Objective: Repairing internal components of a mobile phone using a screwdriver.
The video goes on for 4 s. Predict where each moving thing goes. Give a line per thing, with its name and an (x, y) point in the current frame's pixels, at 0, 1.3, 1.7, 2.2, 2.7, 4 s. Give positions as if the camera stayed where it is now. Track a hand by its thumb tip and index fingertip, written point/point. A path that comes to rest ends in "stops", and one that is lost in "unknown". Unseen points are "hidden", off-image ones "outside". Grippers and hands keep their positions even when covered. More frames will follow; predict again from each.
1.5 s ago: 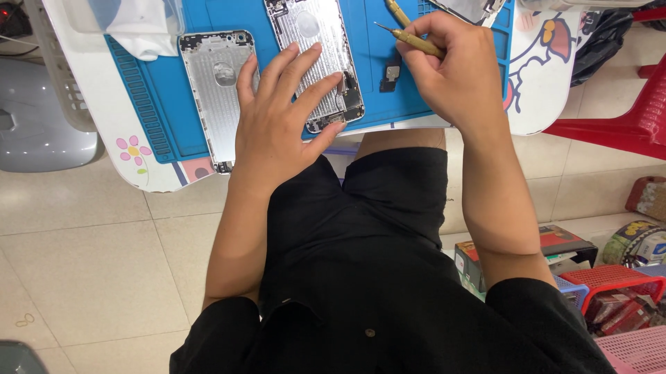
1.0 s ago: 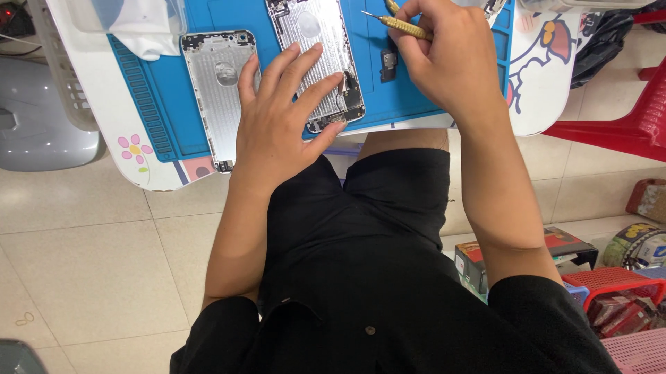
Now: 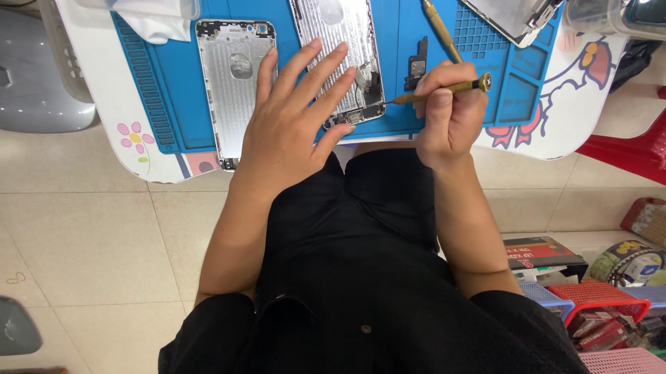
gold precision screwdriver with black cap: (439, 91) (419, 102) (397, 115) (393, 101) hidden hidden
right hand: (439, 92)/(427, 86) (401, 110)/(409, 79) (378, 118)/(396, 112) (396, 110)/(391, 78) (399, 113)/(353, 86) (392, 144)/(320, 125)

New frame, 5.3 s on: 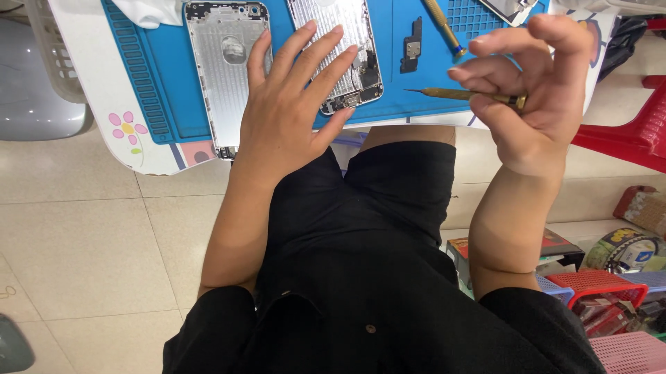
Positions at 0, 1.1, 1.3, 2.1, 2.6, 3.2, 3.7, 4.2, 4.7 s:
gold precision screwdriver with black cap: (465, 96) (465, 88) (464, 88) (469, 90) (469, 86) (472, 82) (441, 136) (412, 187) (378, 112)
left hand: (354, 112)/(353, 52) (407, 144)/(407, 89) (411, 145)/(409, 87) (405, 141)/(401, 84) (410, 138)/(410, 82) (411, 139)/(407, 76) (411, 160)/(403, 150) (375, 191)/(378, 178) (335, 157)/(313, 80)
right hand: (480, 99)/(538, 31) (479, 85)/(530, 26) (480, 85)/(530, 26) (494, 85)/(544, 24) (491, 81)/(547, 16) (494, 80)/(555, 20) (461, 138)/(513, 84) (405, 178)/(456, 104) (378, 109)/(371, 105)

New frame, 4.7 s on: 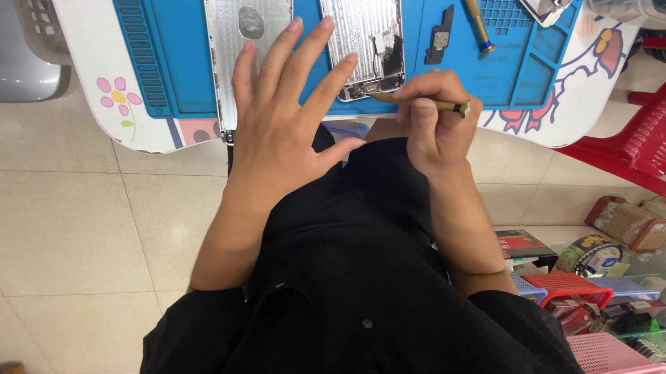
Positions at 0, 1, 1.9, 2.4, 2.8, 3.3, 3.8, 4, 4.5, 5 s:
gold precision screwdriver with black cap: (416, 102) (413, 89) (368, 111) hidden hidden hidden hidden hidden (418, 94) (418, 92)
left hand: (362, 145)/(355, 61) (361, 123)/(351, 56) (357, 120)/(356, 53) (357, 123)/(355, 55) (359, 121)/(355, 55) stops
right hand: (420, 99)/(406, 94) (410, 86)/(401, 85) (340, 114)/(376, 103) (377, 101)/(373, 93) (371, 106)/(347, 66) (369, 105)/(356, 64) (375, 110)/(350, 76) (379, 107)/(355, 68) (407, 100)/(410, 82) (410, 94)/(416, 85)

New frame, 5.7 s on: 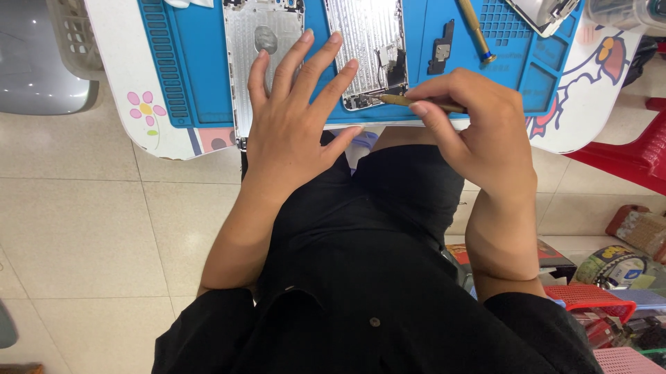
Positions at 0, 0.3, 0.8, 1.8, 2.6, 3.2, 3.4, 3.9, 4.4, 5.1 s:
gold precision screwdriver with black cap: (418, 103) (484, 100) (493, 105) (484, 110) (493, 107) (493, 106) (492, 106) (493, 107) stops
left hand: (362, 132)/(356, 67) (365, 132)/(357, 67) (429, 142)/(433, 101) (437, 133)/(442, 81) (438, 139)/(448, 87) (441, 146)/(440, 90) (438, 145)/(449, 88) (439, 147)/(453, 96) (437, 145)/(444, 93) (420, 162)/(424, 127)
right hand: (417, 102)/(421, 96) (501, 89)/(497, 98) (492, 99)/(499, 103) (478, 105)/(488, 105) (488, 102)/(497, 104) (489, 103)/(497, 103) (487, 103)/(497, 104) (488, 103)/(497, 104) (489, 103)/(499, 103) (492, 108)/(500, 110)

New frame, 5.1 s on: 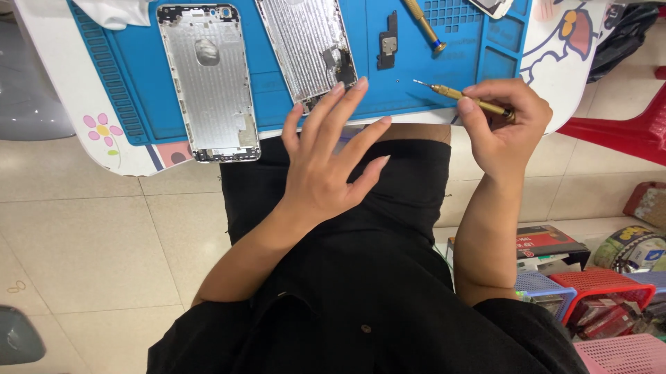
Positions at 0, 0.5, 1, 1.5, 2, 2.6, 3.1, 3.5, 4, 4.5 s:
gold precision screwdriver with black cap: (467, 100) (424, 94) (342, 103) (344, 102) (321, 106) (311, 107) (301, 109) (300, 110) hidden hidden
left hand: (386, 159)/(385, 123) (326, 140)/(289, 77) (321, 129)/(297, 76) (322, 128)/(297, 77) (322, 127)/(298, 78) (320, 128)/(298, 81) (320, 127)/(298, 90) (320, 126)/(297, 93) (321, 126)/(297, 89) (320, 127)/(296, 78)
right hand: (463, 97)/(472, 98) (441, 90)/(428, 80) (341, 108)/(338, 98) (342, 109)/(342, 97) (305, 111)/(303, 99) (301, 116)/(308, 109) (305, 115)/(280, 86) (309, 116)/(285, 91) (298, 116)/(284, 79) (299, 101)/(302, 69)

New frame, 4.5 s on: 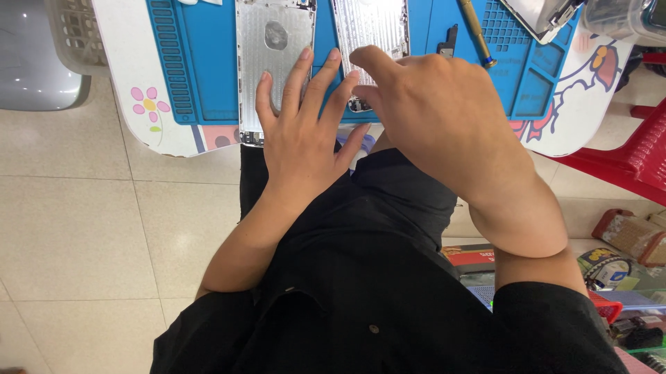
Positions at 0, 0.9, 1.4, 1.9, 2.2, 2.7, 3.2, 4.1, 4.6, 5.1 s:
gold precision screwdriver with black cap: hidden (381, 102) (405, 106) (425, 105) (419, 96) (410, 88) (413, 87) (413, 87) (414, 86) (405, 90)
right hand: (365, 96)/(369, 65) (379, 111)/(356, 53) (403, 115)/(378, 64) (434, 92)/(427, 91) (416, 90)/(412, 87) (408, 80)/(402, 82) (415, 78)/(408, 78) (412, 78)/(403, 80) (413, 78)/(405, 80) (387, 88)/(390, 85)

